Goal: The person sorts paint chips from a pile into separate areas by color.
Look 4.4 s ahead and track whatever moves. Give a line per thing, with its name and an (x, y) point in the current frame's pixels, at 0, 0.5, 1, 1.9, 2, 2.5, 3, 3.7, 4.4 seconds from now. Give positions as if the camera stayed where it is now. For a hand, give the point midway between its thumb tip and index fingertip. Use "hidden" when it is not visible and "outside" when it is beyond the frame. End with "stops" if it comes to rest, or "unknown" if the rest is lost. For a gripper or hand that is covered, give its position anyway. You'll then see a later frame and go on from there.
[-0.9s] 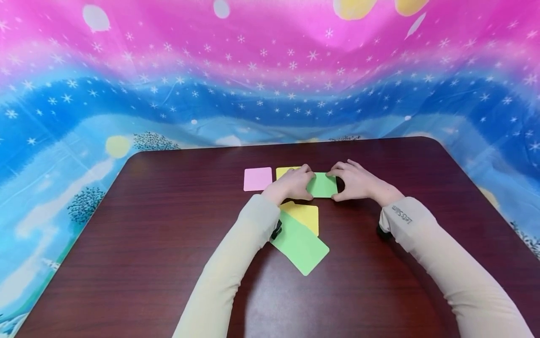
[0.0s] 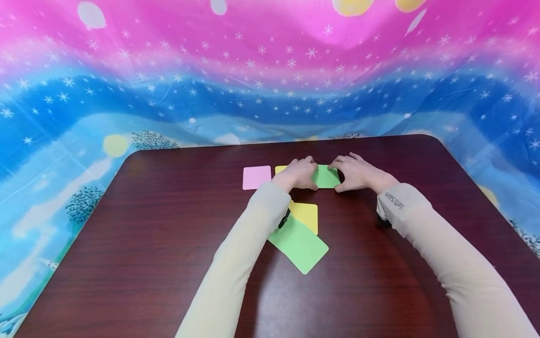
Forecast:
green paint chip: (287, 231) (287, 231) (287, 231) (287, 231) (287, 231) (287, 231) (287, 231) (292, 225) (294, 217)
left hand: (321, 179) (321, 179) (318, 180) (298, 198) (297, 202) (293, 215) (293, 231) (292, 244) (294, 249)
right hand: (335, 178) (334, 178) (333, 181) (329, 201) (327, 203) (323, 216) (321, 227) (313, 243) (312, 240)

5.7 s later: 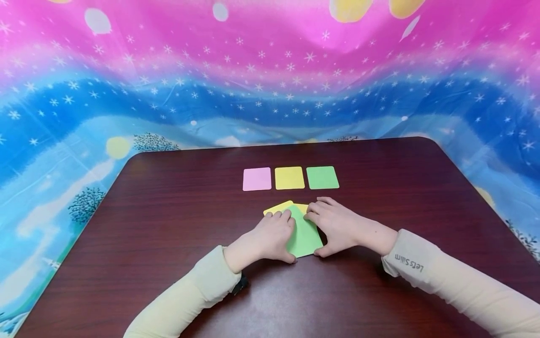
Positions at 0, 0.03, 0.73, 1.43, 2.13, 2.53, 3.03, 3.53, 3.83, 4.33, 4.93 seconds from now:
green paint chip: (303, 238) (303, 237) (310, 219) (320, 202) (322, 187) (323, 180) stops
left hand: (295, 244) (295, 244) (303, 225) (311, 205) (314, 191) (315, 184) (317, 178) (317, 178) (318, 178) (316, 178) (312, 182)
right hand: (314, 237) (314, 236) (322, 218) (331, 202) (332, 188) (332, 182) (333, 176) (333, 177) (332, 177) (331, 177) (327, 186)

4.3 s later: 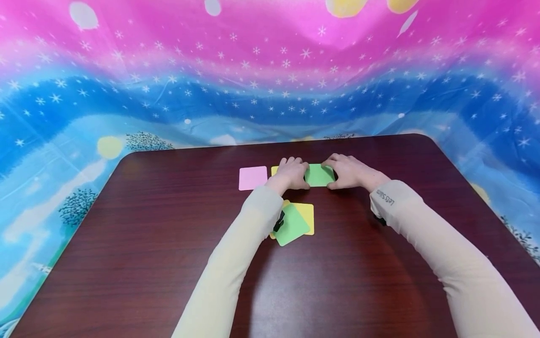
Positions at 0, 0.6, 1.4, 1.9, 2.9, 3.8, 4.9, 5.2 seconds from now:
green paint chip: (290, 225) (290, 225) (290, 225) (290, 225) (288, 227) (288, 225) (302, 209) (307, 204)
left hand: (313, 177) (309, 181) (300, 187) (291, 196) (277, 229) (280, 232) (294, 211) (299, 206)
right hand: (328, 176) (324, 185) (312, 200) (306, 208) (299, 221) (301, 220) (315, 205) (319, 202)

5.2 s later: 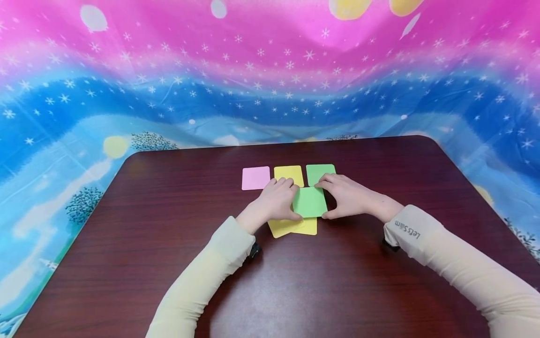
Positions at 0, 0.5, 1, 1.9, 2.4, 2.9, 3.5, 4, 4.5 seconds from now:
green paint chip: (310, 202) (315, 194) (320, 187) (322, 178) (323, 175) stops
left hand: (302, 206) (308, 198) (312, 191) (317, 182) (316, 179) (317, 179) (315, 179) (309, 184) (297, 190)
right hand: (322, 202) (327, 194) (331, 188) (335, 181) (334, 177) (334, 177) (333, 178) (329, 184) (320, 192)

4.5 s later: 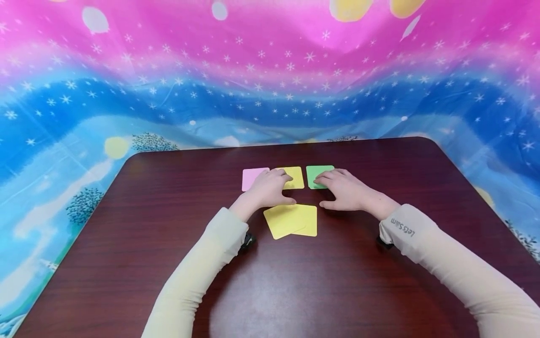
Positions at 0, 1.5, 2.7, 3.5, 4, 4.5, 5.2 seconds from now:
yellow paint chip: (283, 220) (285, 220) (288, 208) (290, 186) (290, 178) stops
left hand: (297, 191) (278, 228) (283, 212) (285, 191) (285, 181) (285, 181) (281, 184)
right hand: (320, 194) (294, 218) (297, 207) (298, 189) (297, 180) (297, 179) (299, 187)

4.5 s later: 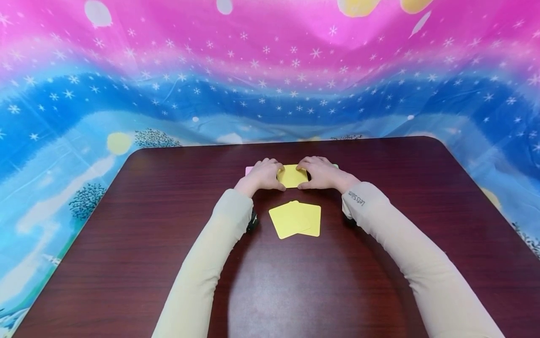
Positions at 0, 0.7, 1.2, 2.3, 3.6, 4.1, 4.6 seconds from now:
yellow paint chip: (286, 220) (286, 220) (286, 220) (291, 220) (295, 221) (293, 210) (295, 192)
left hand: (288, 179) (284, 183) (282, 196) (283, 224) (286, 224) (288, 214) (288, 194)
right hand: (300, 178) (302, 186) (303, 198) (302, 217) (303, 219) (305, 209) (307, 192)

